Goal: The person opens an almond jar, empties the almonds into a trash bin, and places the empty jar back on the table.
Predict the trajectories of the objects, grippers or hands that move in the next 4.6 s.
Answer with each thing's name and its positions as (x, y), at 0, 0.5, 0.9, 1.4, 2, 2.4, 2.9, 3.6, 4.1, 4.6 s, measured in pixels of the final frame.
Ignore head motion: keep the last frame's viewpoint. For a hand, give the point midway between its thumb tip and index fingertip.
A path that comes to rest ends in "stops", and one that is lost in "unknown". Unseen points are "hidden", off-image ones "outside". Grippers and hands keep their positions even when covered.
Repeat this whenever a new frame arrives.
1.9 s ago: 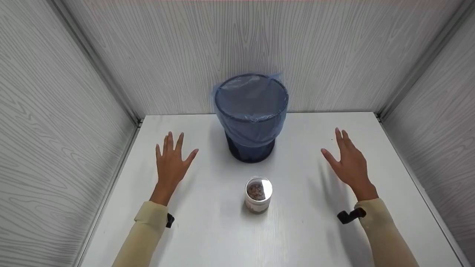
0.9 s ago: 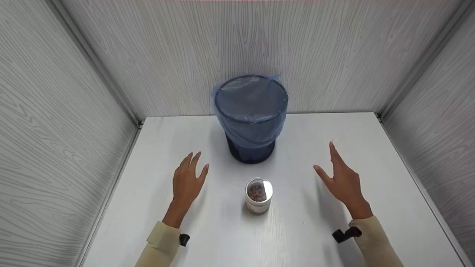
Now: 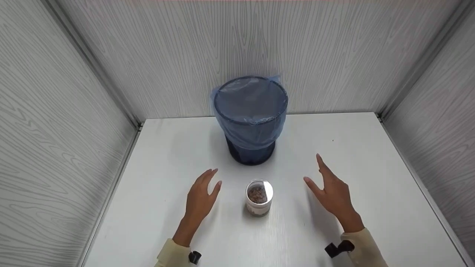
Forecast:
left hand: (216, 172) (226, 181) (234, 188) (242, 195) (251, 192) (256, 192) (258, 192) (254, 188) stops
right hand: (308, 164) (301, 172) (295, 176) (289, 179) (283, 179) (279, 179) unknown

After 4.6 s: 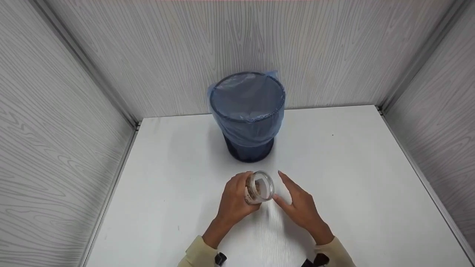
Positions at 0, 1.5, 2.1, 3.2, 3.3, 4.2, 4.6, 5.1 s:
right hand: (273, 180) (263, 177) (262, 178) (266, 179) (266, 178) (264, 181) stops

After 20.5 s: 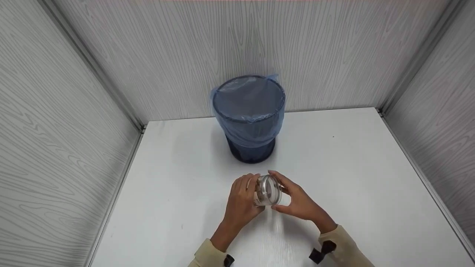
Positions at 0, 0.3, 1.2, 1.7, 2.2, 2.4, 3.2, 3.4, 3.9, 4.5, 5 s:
clear plastic jar lid: (274, 190) (274, 190) (272, 187) (272, 187) (273, 188) (274, 188) (280, 187) (281, 187) (284, 184) (290, 180) (293, 178)
right hand: (268, 185) (269, 185) (268, 183) (267, 183) (267, 184) (268, 183) (275, 182) (277, 182) (281, 180) (286, 178) (290, 176)

